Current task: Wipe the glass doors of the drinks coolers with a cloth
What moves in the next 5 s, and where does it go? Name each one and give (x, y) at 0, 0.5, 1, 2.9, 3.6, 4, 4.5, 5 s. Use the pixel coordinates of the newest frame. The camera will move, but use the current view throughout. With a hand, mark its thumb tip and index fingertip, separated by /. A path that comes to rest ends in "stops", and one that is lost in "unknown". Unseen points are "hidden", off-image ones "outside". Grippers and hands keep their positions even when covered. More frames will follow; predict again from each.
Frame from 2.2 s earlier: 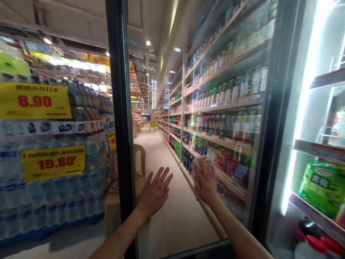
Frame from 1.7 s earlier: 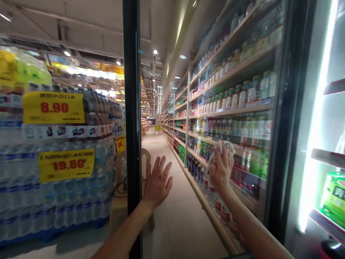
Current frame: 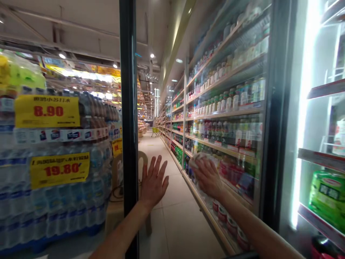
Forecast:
white cleaning cloth: (199, 163) (217, 154) (224, 155) (202, 156) (247, 166) (239, 162) (232, 144) (233, 130)
left hand: (167, 175)/(167, 161) (167, 175)/(167, 161) (175, 174)/(175, 160) (216, 195)/(217, 179) (184, 171)/(187, 158) (188, 176)/(191, 164) (180, 162)/(177, 147) (165, 145)/(161, 129)
right hand: (202, 174)/(194, 163) (213, 166)/(208, 154) (217, 165)/(216, 153) (200, 171)/(194, 162) (235, 171)/(240, 159) (230, 169)/(232, 156) (221, 153)/(223, 140) (222, 139)/(225, 125)

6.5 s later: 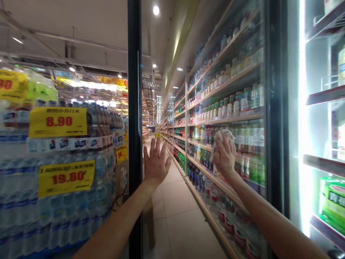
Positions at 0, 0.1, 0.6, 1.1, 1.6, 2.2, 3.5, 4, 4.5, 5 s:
white cleaning cloth: (223, 141) (231, 141) (228, 146) (216, 154) (219, 163) (187, 178) (187, 182) (160, 169) (156, 169) (184, 188)
left hand: (169, 156)/(166, 143) (170, 158)/(168, 144) (172, 162)/(171, 148) (171, 171)/(171, 156) (171, 178)/(172, 164) (172, 180)/(172, 166) (166, 204)/(169, 189) (155, 245)/(161, 226) (144, 235)/(150, 220) (160, 230)/(165, 212)
right hand: (216, 150)/(214, 138) (222, 148)/(223, 135) (218, 154)/(220, 142) (208, 165)/(207, 152) (211, 173)/(210, 160) (191, 193)/(182, 184) (186, 201)/(179, 191) (161, 187)/(151, 180) (156, 188)/(146, 181) (184, 208)/(176, 199)

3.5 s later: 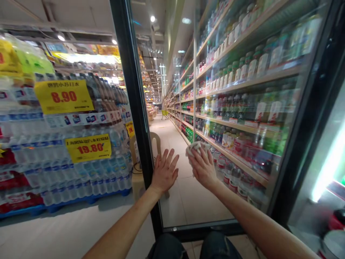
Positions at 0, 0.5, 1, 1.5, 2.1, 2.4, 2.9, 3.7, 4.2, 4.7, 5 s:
white cleaning cloth: (196, 150) (168, 137) (164, 138) (193, 156) (199, 174) (209, 161) (224, 156) (273, 155) (272, 120) (255, 92) (237, 88)
left hand: (176, 168)/(178, 156) (168, 197)/(173, 185) (158, 191)/(162, 180) (172, 188)/(176, 175) (175, 187)/(179, 174) (187, 185)/(192, 174) (203, 180)/(209, 169) (208, 176)/(215, 166) (203, 146)/(206, 134) (184, 113)/(183, 97) (181, 97)/(178, 79)
right hand: (195, 166)/(188, 157) (170, 154)/(159, 147) (166, 155)/(155, 148) (193, 172)/(185, 165) (199, 186)/(190, 177) (206, 178)/(199, 169) (218, 170)/(216, 158) (263, 162)/(272, 151) (255, 128)/(264, 113) (240, 105)/(245, 88) (229, 106)/(225, 93)

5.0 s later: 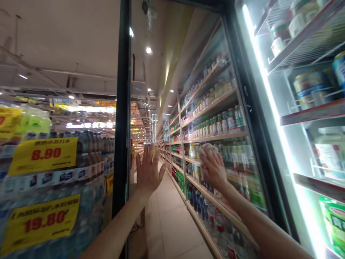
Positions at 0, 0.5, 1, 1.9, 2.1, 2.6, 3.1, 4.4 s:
white cleaning cloth: (208, 153) (190, 146) (172, 136) (186, 116) (203, 119) (242, 127) (222, 129) (190, 136)
left hand: (163, 162)/(161, 149) (163, 162)/(161, 148) (160, 160)/(157, 145) (152, 136)/(148, 124) (155, 132)/(151, 121) (157, 134)/(152, 121) (162, 146)/(158, 134) (163, 162)/(160, 146)
right hand: (205, 166)/(199, 156) (192, 161)/(183, 151) (175, 151)/(165, 142) (183, 128)/(177, 115) (199, 129)/(194, 117) (234, 128)/(236, 120) (215, 136)/(214, 123) (186, 148)/(179, 136)

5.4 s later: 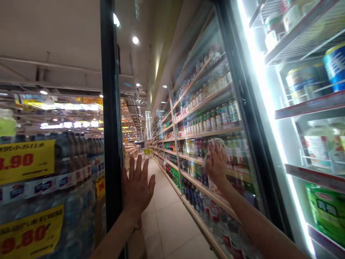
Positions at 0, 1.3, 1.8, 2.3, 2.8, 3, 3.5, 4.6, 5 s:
white cleaning cloth: (216, 149) (213, 169) (219, 170) (212, 172) (205, 180) (215, 179) (218, 181) (230, 190) (229, 188)
left hand: (153, 174)/(149, 158) (174, 188)/(172, 173) (175, 193)/(173, 177) (176, 199)/(175, 183) (177, 201)/(175, 184) (177, 202)/(176, 185) (180, 210)/(181, 194) (184, 215)/(184, 199) (184, 216)/(185, 200)
right hand: (208, 160)/(207, 145) (207, 183)/(203, 170) (212, 182)/(211, 168) (206, 187)/(205, 173) (203, 195)/(198, 180) (213, 194)/(208, 180) (215, 194)/(212, 180) (225, 203)/(225, 189) (223, 200)/(223, 185)

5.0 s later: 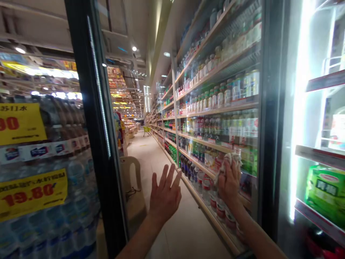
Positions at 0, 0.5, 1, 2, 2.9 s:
white cleaning cloth: (230, 164) (226, 154) (203, 159) (193, 169) (163, 183)
left hand: (180, 186)/(182, 172) (172, 189)/(173, 174) (154, 195)/(152, 177) (153, 190)/(149, 176) (158, 181)/(158, 167)
right hand: (220, 174)/(224, 161) (217, 167)/(220, 153) (195, 172)/(196, 160) (191, 181)/(185, 171) (186, 165)/(182, 158)

